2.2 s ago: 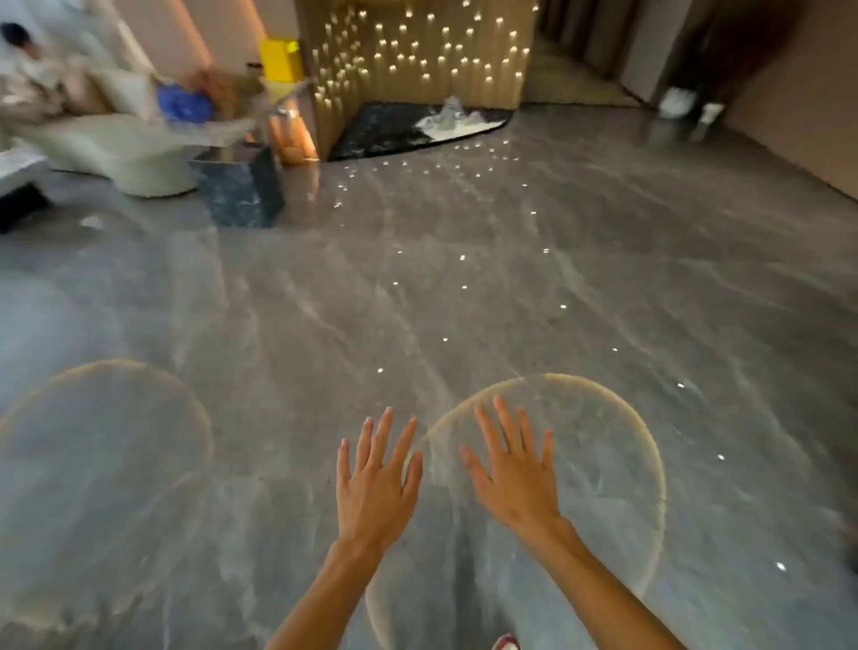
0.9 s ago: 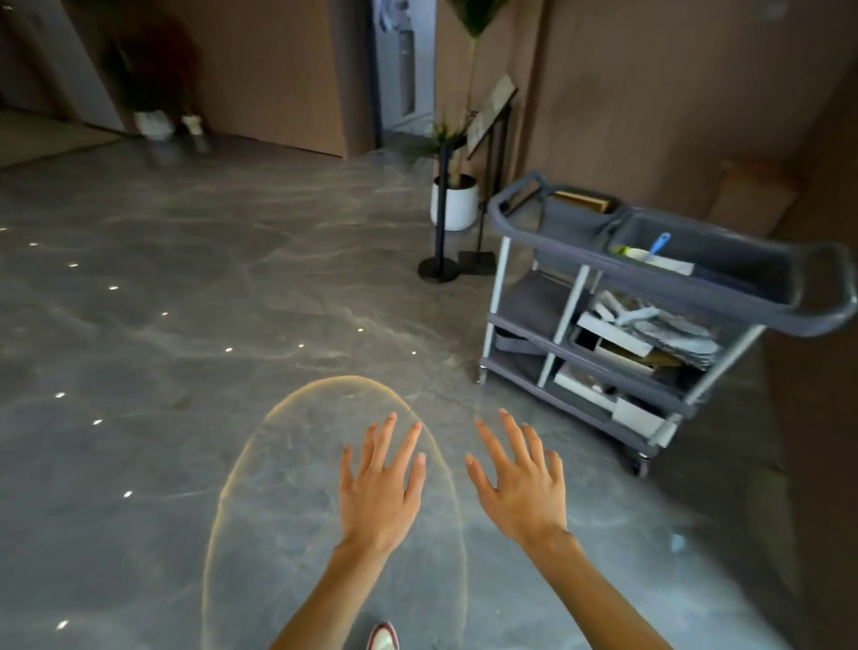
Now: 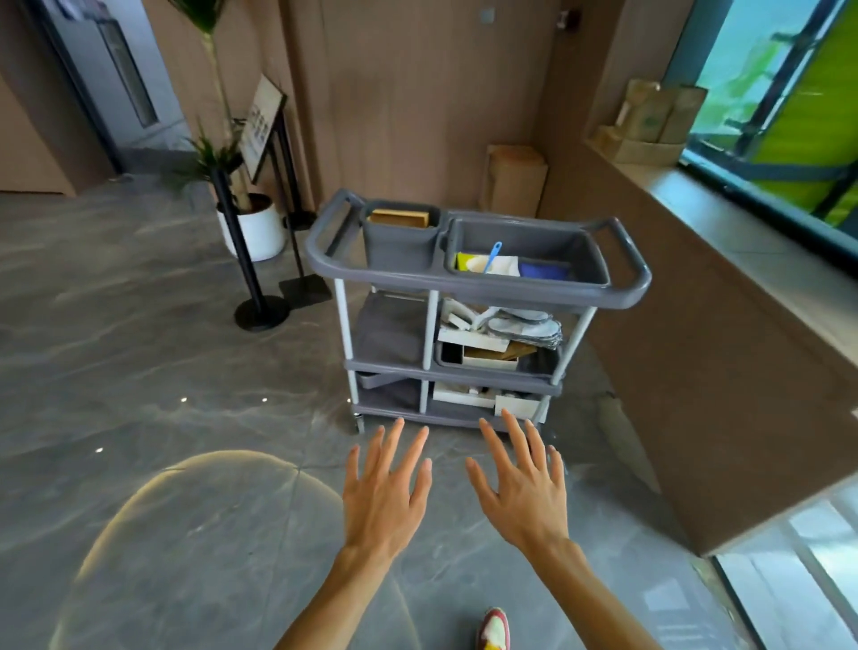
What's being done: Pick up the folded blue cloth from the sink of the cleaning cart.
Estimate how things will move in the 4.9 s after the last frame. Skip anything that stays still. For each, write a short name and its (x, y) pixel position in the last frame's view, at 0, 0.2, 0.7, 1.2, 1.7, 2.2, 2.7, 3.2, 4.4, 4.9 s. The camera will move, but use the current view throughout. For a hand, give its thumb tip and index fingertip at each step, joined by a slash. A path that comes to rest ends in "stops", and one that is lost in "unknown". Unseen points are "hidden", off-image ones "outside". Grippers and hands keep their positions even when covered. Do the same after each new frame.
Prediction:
left hand: (424, 464)/(421, 432) (454, 414)/(450, 389) (509, 332)/(504, 313) (526, 288)/(523, 277) (539, 259)/(538, 251) (547, 244)/(543, 243) (539, 262)/(534, 256) (535, 279)/(532, 275) (528, 275)/(524, 274) (529, 264)/(528, 263)
right hand: (471, 461)/(487, 416) (494, 414)/(506, 379) (548, 332)/(552, 312) (551, 292)/(559, 277) (557, 258)/(565, 249) (565, 248)/(569, 240) (560, 256)/(562, 250) (555, 279)/(553, 276) (556, 277)/(553, 274) (571, 272)/(562, 265)

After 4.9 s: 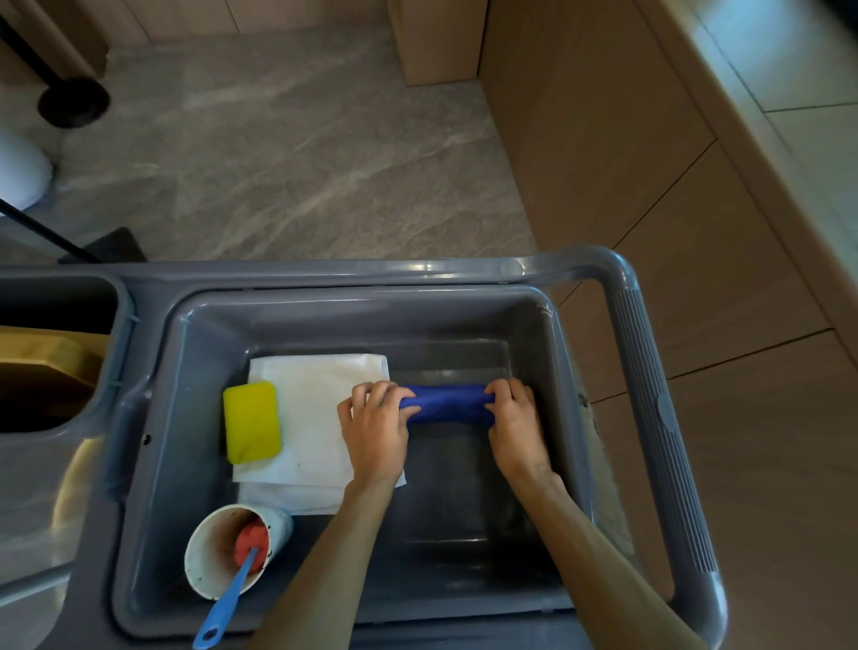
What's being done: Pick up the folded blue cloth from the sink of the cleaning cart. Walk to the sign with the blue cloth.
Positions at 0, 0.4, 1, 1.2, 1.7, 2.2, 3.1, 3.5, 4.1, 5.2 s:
blue cloth: (449, 403) (456, 405) (465, 353) (462, 331) (409, 303) (222, 400) hidden hidden hidden hidden
left hand: (410, 407)/(408, 399) (411, 406)/(403, 391) (396, 339)/(378, 332) (377, 310)/(352, 312) (296, 294)/(282, 295) (58, 451)/(53, 427) unknown
right hand: (509, 434)/(490, 399) (522, 408)/(506, 381) (556, 338)/(551, 316) (566, 302)/(560, 291) (505, 252)/(492, 238) (301, 322)/(285, 303) outside unknown

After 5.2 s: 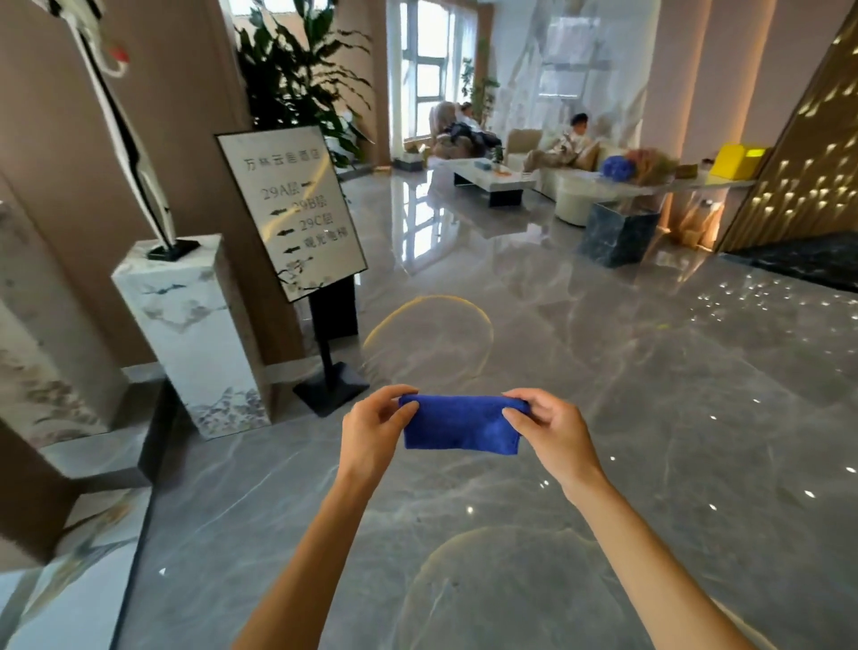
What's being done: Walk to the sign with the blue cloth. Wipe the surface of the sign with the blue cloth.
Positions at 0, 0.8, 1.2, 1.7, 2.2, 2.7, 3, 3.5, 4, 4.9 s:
blue cloth: (461, 422) (418, 305) (410, 280) (378, 242) (367, 226) (365, 214) (363, 208) (351, 205) (328, 207) (313, 185)
left hand: (409, 405)/(415, 394) (381, 298)/(384, 288) (378, 276)/(380, 268) (353, 240)/(353, 230) (346, 228)/(344, 214) (348, 215)/(347, 201) (346, 211)/(345, 197) (334, 212)/(331, 201) (309, 211)/(307, 200) (296, 195)/(293, 186)
right hand: (509, 414)/(503, 399) (446, 296)/(442, 290) (434, 271)/(430, 262) (398, 236)/(392, 225) (380, 217)/(376, 223) (370, 203)/(362, 214) (364, 199)/(358, 210) (352, 194)/(345, 205) (327, 197)/(323, 205) (312, 175)/(309, 182)

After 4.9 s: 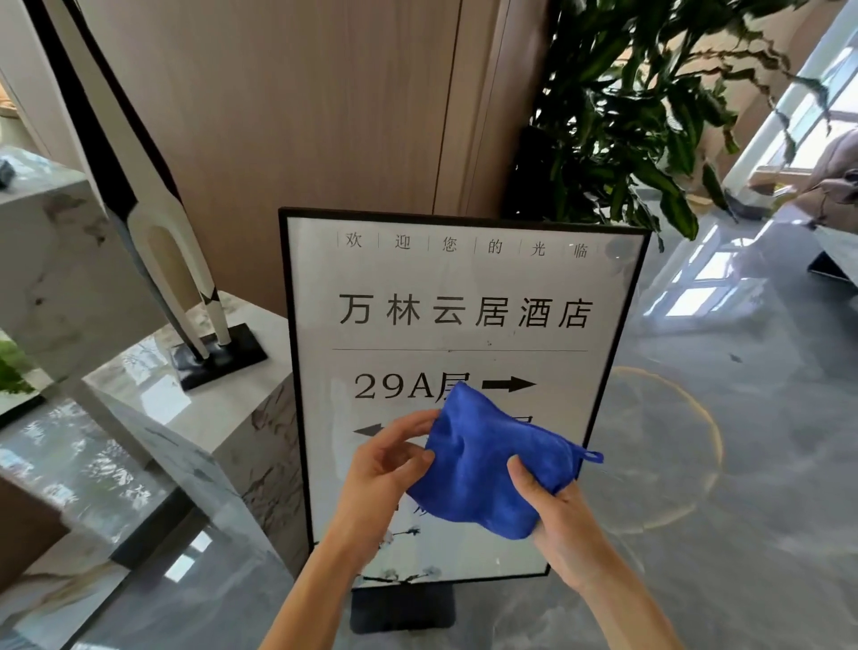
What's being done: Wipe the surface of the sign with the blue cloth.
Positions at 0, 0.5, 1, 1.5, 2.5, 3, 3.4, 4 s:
blue cloth: (492, 462) (475, 480) (471, 472) (463, 481) (470, 483) (476, 476) (502, 453) (529, 433)
left hand: (426, 456)/(437, 418) (440, 453)/(437, 401) (442, 449)/(443, 400) (445, 451)/(441, 401) (431, 451)/(432, 404) (407, 454)/(419, 418) (367, 421)/(368, 393) (332, 380)/(313, 333)
right hand: (501, 454)/(488, 434) (498, 466)/(475, 457) (503, 467)/(474, 463) (492, 479)/(464, 472) (503, 464)/(469, 463) (496, 458)/(482, 445) (530, 441)/(504, 432) (556, 414)/(533, 409)

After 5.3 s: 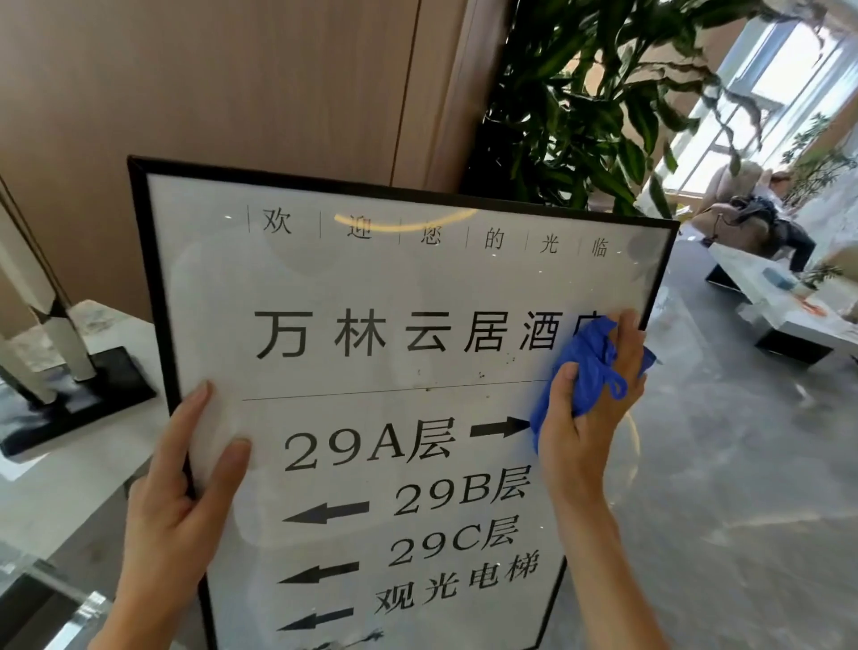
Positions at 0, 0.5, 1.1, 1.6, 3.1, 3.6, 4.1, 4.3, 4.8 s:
blue cloth: (587, 378) (512, 366) (385, 415) (554, 376) (551, 439) (344, 521) (519, 506) (546, 504) (385, 588)
left hand: (226, 454)/(191, 390) (228, 455)/(195, 396) (229, 448)/(192, 391) (233, 448)/(203, 393) (220, 517)/(202, 472) (220, 523)/(205, 481) (224, 528)/(206, 492) (223, 541)/(211, 510) (227, 579)/(216, 539)
right hand: (578, 358)/(632, 316) (489, 360)/(514, 302) (320, 431)/(331, 354) (519, 372)/(556, 322) (523, 420)/(557, 376) (287, 514)/(315, 457) (503, 490)/(536, 456) (536, 492)/(569, 455) (332, 576)/(363, 540)

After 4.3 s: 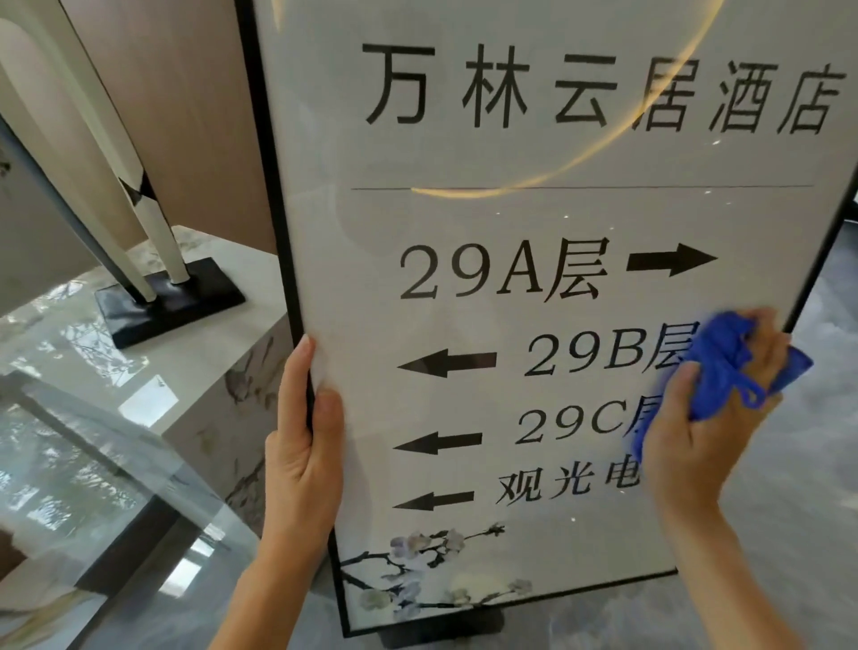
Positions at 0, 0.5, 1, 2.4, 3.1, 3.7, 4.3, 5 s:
blue cloth: (717, 378) (514, 468) (543, 508) (596, 483) (584, 358) (782, 182) (485, 143) (790, 134)
left hand: (332, 394)/(319, 343) (338, 442)/(325, 392) (338, 439)/(324, 394) (343, 473)/(310, 432) (343, 328)/(328, 260) (332, 350)/(337, 281) (328, 343)/(327, 296) (343, 342)/(350, 281)
right hand: (704, 359)/(746, 317) (447, 461)/(486, 411) (490, 515)/(509, 467) (549, 470)/(588, 425) (503, 351)/(551, 275) (753, 148)/(807, 79) (391, 127)/outside (752, 99)/(820, 4)

